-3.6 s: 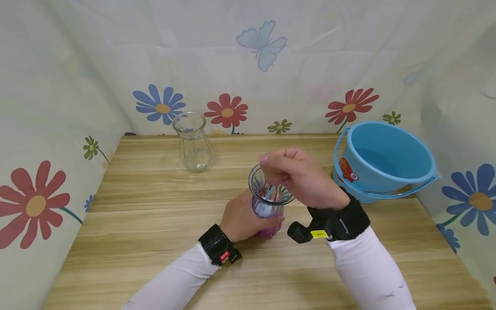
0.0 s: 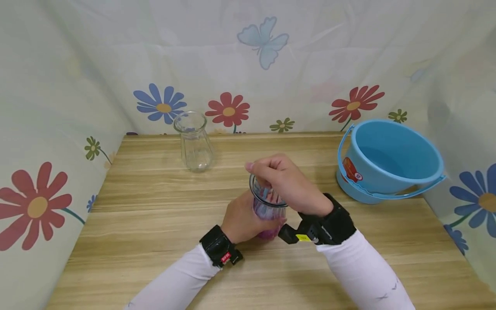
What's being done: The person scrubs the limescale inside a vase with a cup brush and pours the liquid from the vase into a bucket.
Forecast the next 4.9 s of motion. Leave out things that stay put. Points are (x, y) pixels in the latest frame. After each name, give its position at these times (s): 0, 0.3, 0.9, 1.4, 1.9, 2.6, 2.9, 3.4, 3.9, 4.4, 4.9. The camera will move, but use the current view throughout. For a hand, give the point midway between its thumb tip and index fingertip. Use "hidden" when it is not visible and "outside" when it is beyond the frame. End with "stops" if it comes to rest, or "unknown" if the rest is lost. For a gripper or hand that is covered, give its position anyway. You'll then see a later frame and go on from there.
right hand: (263, 174) (261, 176) (270, 173) (282, 167) (268, 174) (275, 173) (266, 179) (263, 180) (274, 178) (265, 180) (267, 183)

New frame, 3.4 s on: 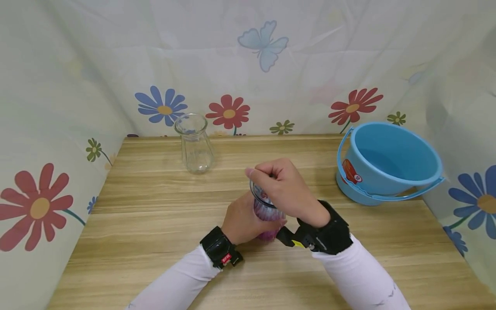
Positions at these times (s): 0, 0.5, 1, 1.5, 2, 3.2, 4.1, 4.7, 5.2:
right hand: (263, 181) (274, 178) (265, 181) (268, 183) (271, 187) (265, 184) (263, 184) (269, 180) (263, 186)

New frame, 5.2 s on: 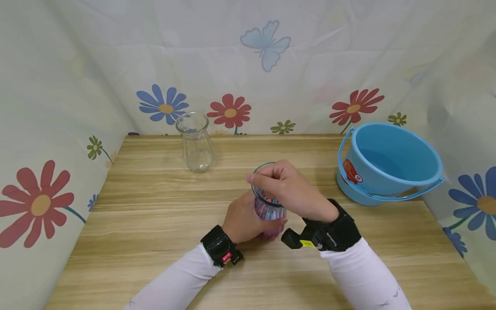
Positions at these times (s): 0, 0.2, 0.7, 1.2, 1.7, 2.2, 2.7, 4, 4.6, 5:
cup brush with white sponge head and blue handle: (270, 198) (272, 198) (274, 196) (270, 198) (272, 196) (280, 187) (270, 195) (272, 190) (271, 190) (270, 194)
right hand: (264, 185) (269, 182) (277, 178) (266, 183) (271, 178) (298, 163) (270, 175) (274, 167) (266, 170) (260, 176)

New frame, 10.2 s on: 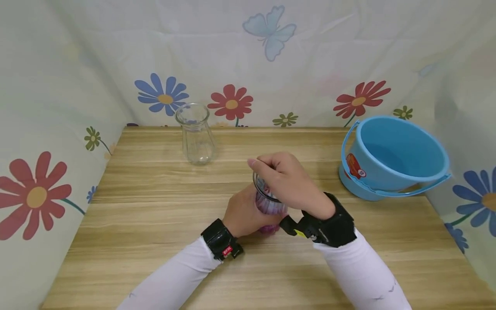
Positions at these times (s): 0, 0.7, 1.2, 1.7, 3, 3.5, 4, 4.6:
cup brush with white sponge head and blue handle: (270, 193) (280, 184) (277, 189) (271, 192) (271, 193) (276, 190) (285, 184) (291, 185)
right hand: (265, 172) (283, 166) (276, 167) (267, 174) (265, 177) (272, 172) (297, 166) (313, 170)

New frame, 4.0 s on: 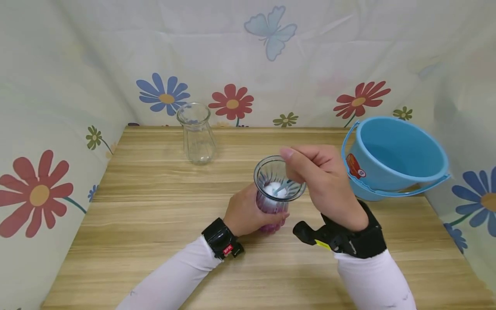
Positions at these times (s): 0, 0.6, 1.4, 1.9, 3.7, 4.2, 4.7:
cup brush with white sponge head and blue handle: (285, 183) (292, 184) (298, 183) (304, 179) hidden hidden (374, 171)
right hand: (297, 166) (314, 169) (326, 171) (335, 169) unknown

